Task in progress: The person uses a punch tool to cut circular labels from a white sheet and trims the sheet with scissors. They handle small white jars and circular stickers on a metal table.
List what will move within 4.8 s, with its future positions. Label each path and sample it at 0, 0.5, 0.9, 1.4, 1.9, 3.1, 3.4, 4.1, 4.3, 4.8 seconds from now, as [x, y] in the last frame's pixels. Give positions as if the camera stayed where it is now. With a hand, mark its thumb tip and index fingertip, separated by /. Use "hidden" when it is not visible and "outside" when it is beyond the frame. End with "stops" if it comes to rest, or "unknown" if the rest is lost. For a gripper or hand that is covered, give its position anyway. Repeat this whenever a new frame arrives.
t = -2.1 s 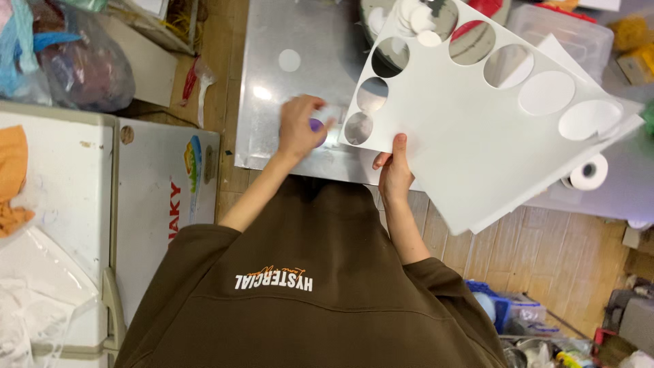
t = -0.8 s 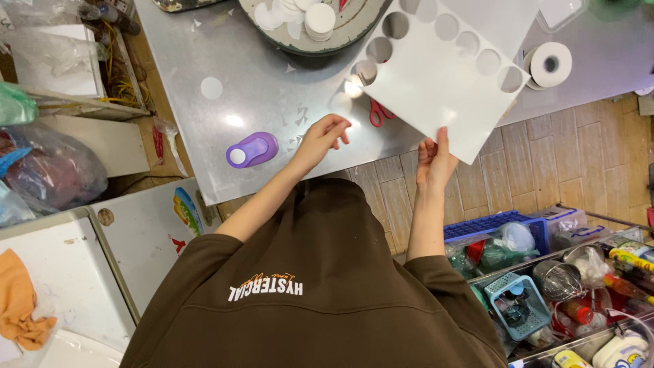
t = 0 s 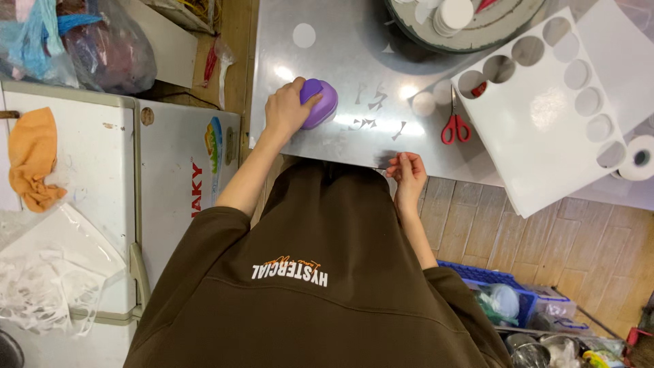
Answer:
purple circle punch: [317, 102] [289, 99] [306, 103] [296, 96] [263, 102] [292, 131] [292, 130] [310, 113] stops
small stack of white round labels: hidden hidden hidden hidden [300, 104] [302, 106] [299, 106] [342, 111] [356, 111] [409, 117]
left hand: [320, 96]/[305, 87] [275, 86]/[272, 85] [302, 99]/[286, 92] [287, 86]/[271, 85] [247, 92]/[239, 93] [268, 120]/[258, 118] [269, 120]/[258, 118] [331, 105]/[334, 89] [351, 103]/[360, 91] [412, 134]/[406, 110]
right hand: [405, 154]/[400, 156] [385, 153]/[381, 155] [380, 151]/[376, 153] [379, 150]/[375, 151] [345, 122]/[344, 110] [307, 107]/[301, 93] [306, 108]/[304, 99] [347, 116]/[361, 105] [377, 112]/[376, 111] [428, 121]/[394, 105]

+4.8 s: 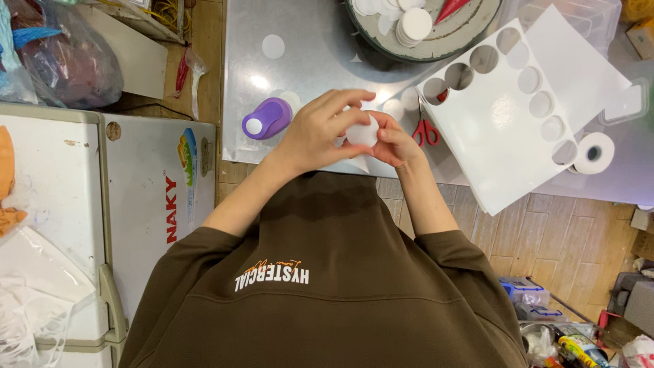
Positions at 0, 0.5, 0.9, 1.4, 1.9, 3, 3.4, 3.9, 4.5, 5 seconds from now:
purple circle punch: [267, 119] [267, 119] [267, 119] [267, 119] [267, 119] [267, 119] [267, 119] [267, 119] [292, 102] [270, 20]
small stack of white round labels: [362, 131] [392, 108] [409, 63] [472, 18] outside outside outside outside stops
bunch of white round labels: [289, 102] [289, 102] [289, 102] [289, 102] [289, 102] [289, 102] [289, 102] [289, 102] [289, 102] [305, 95]
left hand: [365, 147]/[356, 125] [400, 125]/[395, 103] [425, 65]/[423, 41] outside outside outside outside outside [297, 89]/[280, 77] [271, 16]/outside
right hand: [382, 132]/[351, 119] [410, 112]/[381, 90] [421, 71]/[419, 67] [495, 18]/[493, 17] outside outside outside [515, 8]/[514, 11] [366, 94]/[366, 92] [298, 82]/[301, 57]

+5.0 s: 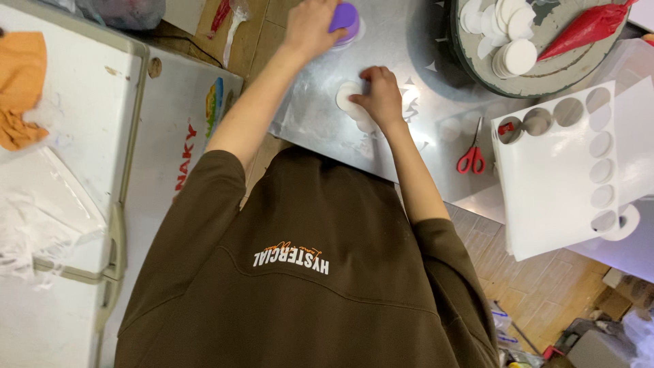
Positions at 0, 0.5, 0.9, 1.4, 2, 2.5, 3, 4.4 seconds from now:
purple circle punch: [343, 21] [357, 18] stops
bunch of white round labels: [350, 98] [361, 106] [396, 87] [398, 92] [428, 90] [433, 90] [432, 106] [449, 119]
left hand: [348, 30]/[340, 2] [311, 68]/[309, 50] [359, 97]/[362, 74] [388, 77]/[395, 70] [431, 90]/[440, 68] [441, 96]/[435, 84] [449, 111]/[436, 102] [340, 84]/[349, 66]
right hand: [352, 100]/[363, 77] [355, 103]/[361, 89] [390, 77]/[407, 66] [415, 92]/[416, 81] [468, 103]/[473, 88] [469, 103]/[471, 92] [455, 113]/[459, 102] [468, 127]/[475, 115]

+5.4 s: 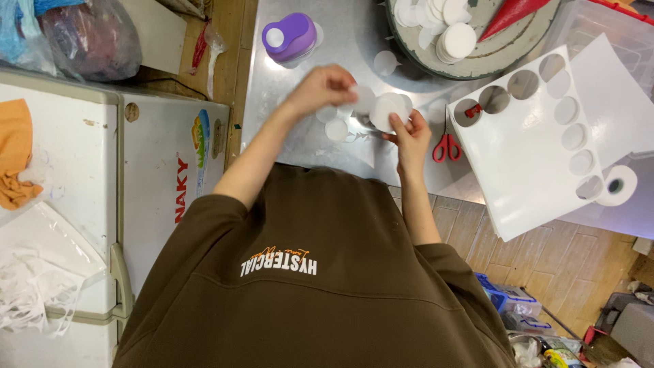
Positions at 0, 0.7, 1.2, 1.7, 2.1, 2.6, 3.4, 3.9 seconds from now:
bunch of white round labels: [390, 110] [394, 109] [381, 97] [391, 118] [385, 115] [377, 129] [393, 132] [405, 113]
single white round label: [336, 130] [336, 130] [336, 130] [336, 130] [336, 130] [336, 130] [350, 120] hidden
left hand: [354, 98]/[349, 93] [355, 84]/[356, 79] [379, 104]/[382, 75] [388, 122]/[400, 103] [359, 93]/[353, 78] [333, 105]/[325, 88] [352, 123]/[343, 112] [396, 69]/[391, 56]
right hand: [393, 114]/[396, 106] [398, 110]/[394, 105] [429, 103]/[397, 89] [414, 107]/[391, 92] [400, 95]/[379, 85] [387, 112]/[371, 108] [411, 110]/[389, 112] [431, 102]/[403, 94]

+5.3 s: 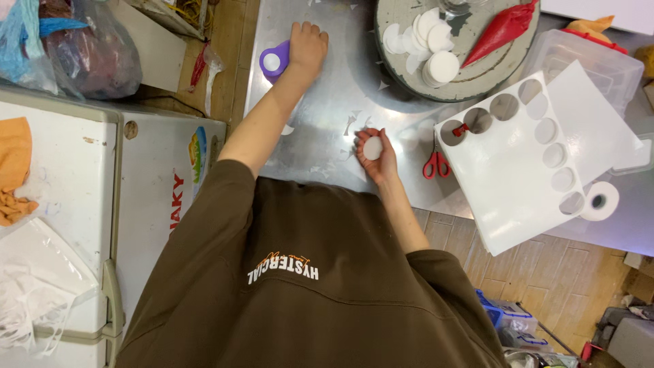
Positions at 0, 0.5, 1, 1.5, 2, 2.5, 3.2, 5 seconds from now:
bunch of white round labels: [373, 148] [369, 150] [370, 151] [371, 151] [370, 133] [374, 139] [370, 152] outside
left hand: [314, 56]/[319, 37] [314, 59]/[317, 55] [310, 69]/[316, 58] [338, 61]/[336, 55] [375, 126]/[364, 110] [369, 159]/[364, 134] [368, 174]/[383, 141] outside
right hand: [384, 129]/[370, 132] [381, 133]/[365, 135] [381, 133]/[366, 134] [384, 133]/[368, 134] [397, 104]/[357, 101] [408, 118]/[370, 97] [384, 153]/[363, 145] [397, 137]/[383, 136]

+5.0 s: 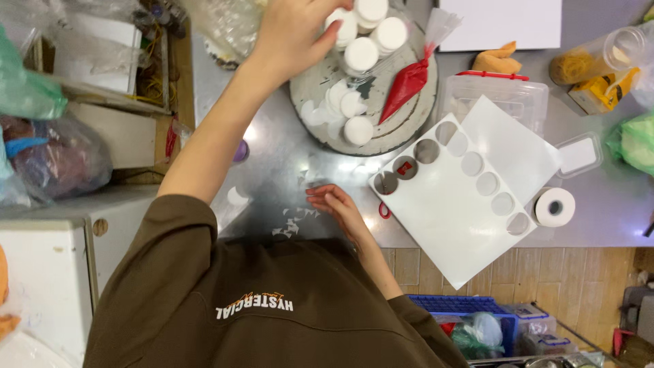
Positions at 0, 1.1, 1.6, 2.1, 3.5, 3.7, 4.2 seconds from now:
red-handled scissors: [384, 210] [384, 210] [384, 210] [384, 210] [321, 214] [280, 215] [265, 209]
white crescent-shaped label piece: [236, 196] [234, 207] [256, 217] [259, 222] [247, 175] stops
left hand: [313, 37]/[323, 21] [238, 211]/[232, 199] [252, 225]/[252, 216] [255, 227]/[254, 219] [239, 181]/[238, 165] stops
right hand: [327, 194]/[316, 193] [267, 218]/[268, 208] [270, 216]/[271, 210] [274, 222]/[275, 217] [317, 223]/[319, 204] [275, 226]/[273, 205] [254, 221]/[258, 195]

